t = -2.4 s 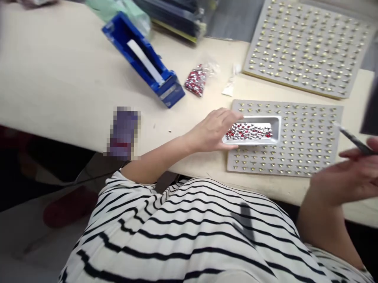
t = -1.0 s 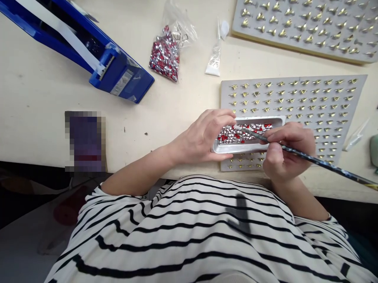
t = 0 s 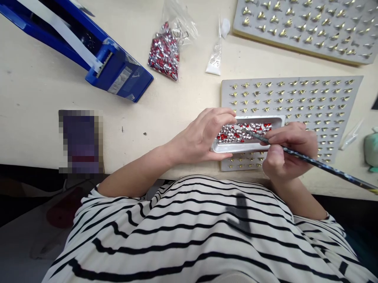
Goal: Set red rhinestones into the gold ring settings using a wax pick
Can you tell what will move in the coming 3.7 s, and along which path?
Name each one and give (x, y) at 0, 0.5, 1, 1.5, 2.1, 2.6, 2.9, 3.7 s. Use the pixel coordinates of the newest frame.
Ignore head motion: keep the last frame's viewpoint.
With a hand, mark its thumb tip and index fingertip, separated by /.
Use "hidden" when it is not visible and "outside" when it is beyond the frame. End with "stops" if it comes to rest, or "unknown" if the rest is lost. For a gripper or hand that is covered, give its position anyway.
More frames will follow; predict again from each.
white rectangular rhinestone tray: (248, 134) (243, 134) (237, 156) (236, 155) stops
dark patterned wax pick: (311, 160) (300, 132) (285, 136) (271, 141) (269, 135) (287, 125) (287, 125) (283, 122)
red rhinestone: hidden hidden (222, 112) (222, 110) (222, 107) (237, 92) stops
left hand: (229, 153)/(241, 123) (228, 153)/(237, 122) (224, 169)/(241, 147) (223, 168)/(239, 147) (222, 167)/(237, 145) stops
right hand: (271, 145)/(268, 144) (269, 123)/(271, 116) (254, 132)/(255, 125) (245, 134)/(244, 126) (246, 130)/(246, 122) (263, 120)/(265, 109) (263, 119)/(264, 108) (261, 118)/(262, 106)

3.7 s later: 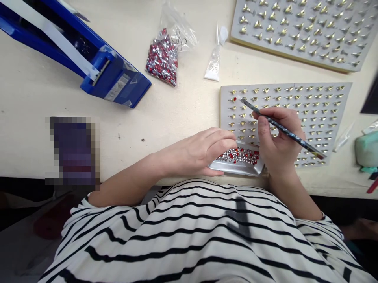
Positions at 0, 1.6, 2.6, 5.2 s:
white rectangular rhinestone tray: (237, 158) (242, 142) (241, 144) (241, 146)
dark patterned wax pick: (282, 128) (301, 171) (300, 172) hidden
left hand: (224, 172)/(239, 149) (225, 160)/(235, 131) (227, 162)/(233, 131) (226, 164)/(233, 131)
right hand: (260, 124)/(261, 113) (259, 159)/(257, 155) (259, 157)/(258, 157) unknown

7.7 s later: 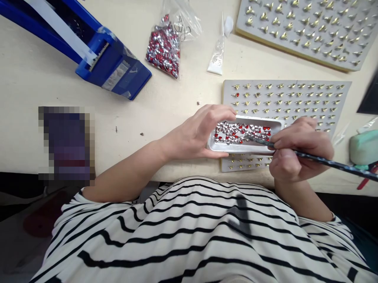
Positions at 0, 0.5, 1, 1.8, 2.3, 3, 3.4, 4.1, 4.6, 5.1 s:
dark patterned wax pick: (313, 157) (313, 158) (316, 115) (297, 110) (297, 109) (319, 146) (322, 151) (327, 109) (311, 109) (306, 108)
red rhinestone: hidden hidden hidden hidden hidden hidden hidden (257, 83) (251, 85) (250, 85)
right hand: (283, 149)/(278, 146) (281, 150)/(276, 147) (283, 107)/(282, 99) (268, 106)/(269, 95) (271, 105)/(271, 95) (299, 139)/(291, 136) (292, 144)/(285, 142) (297, 99)/(293, 94) (284, 101)/(280, 95) (282, 101)/(280, 93)

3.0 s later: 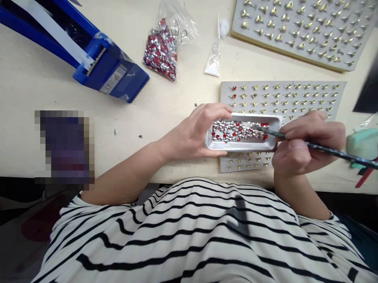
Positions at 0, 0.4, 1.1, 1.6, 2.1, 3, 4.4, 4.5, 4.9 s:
dark patterned wax pick: (314, 146) (318, 151) (322, 109) (307, 110) (301, 109) (308, 110) (320, 151) stops
right hand: (295, 139)/(287, 137) (289, 144)/(282, 142) (292, 100)/(288, 95) (280, 102)/(276, 96) (278, 102)/(276, 94) (282, 101)/(279, 96) (293, 142)/(283, 140) (287, 142)/(280, 140) (291, 142)/(283, 139)

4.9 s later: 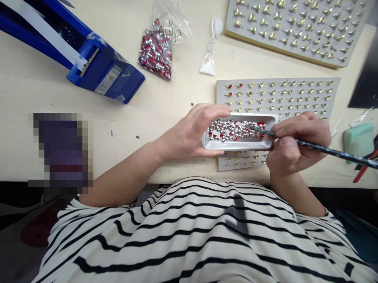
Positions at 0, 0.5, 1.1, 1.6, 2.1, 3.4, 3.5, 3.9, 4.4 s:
dark patterned wax pick: (313, 146) (302, 120) (297, 118) (290, 119) (292, 121) (311, 131) (313, 132) (300, 126) (301, 125)
right hand: (286, 137)/(278, 135) (272, 114)/(270, 107) (270, 112)/(267, 106) (265, 112)/(263, 105) (266, 113)/(263, 109) unknown

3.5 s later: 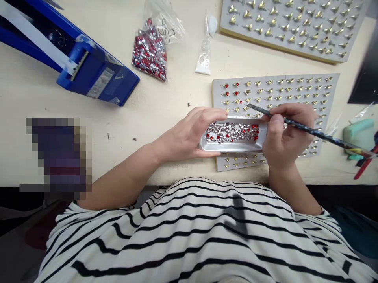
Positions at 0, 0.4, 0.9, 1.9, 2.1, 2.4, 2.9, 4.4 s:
dark patterned wax pick: (311, 130) (298, 125) (299, 124) (305, 163) (305, 161) (307, 148) (289, 125) (304, 164)
red rhinestone: hidden hidden hidden (232, 140) (232, 141) (235, 119) (228, 102) (227, 102)
right hand: (277, 118)/(269, 117) (272, 116)/(266, 114) (273, 115)/(267, 113) (270, 151)/(265, 149) (271, 150)/(266, 148) (284, 138)/(275, 136) (261, 117)/(257, 113) (269, 153)/(264, 151)

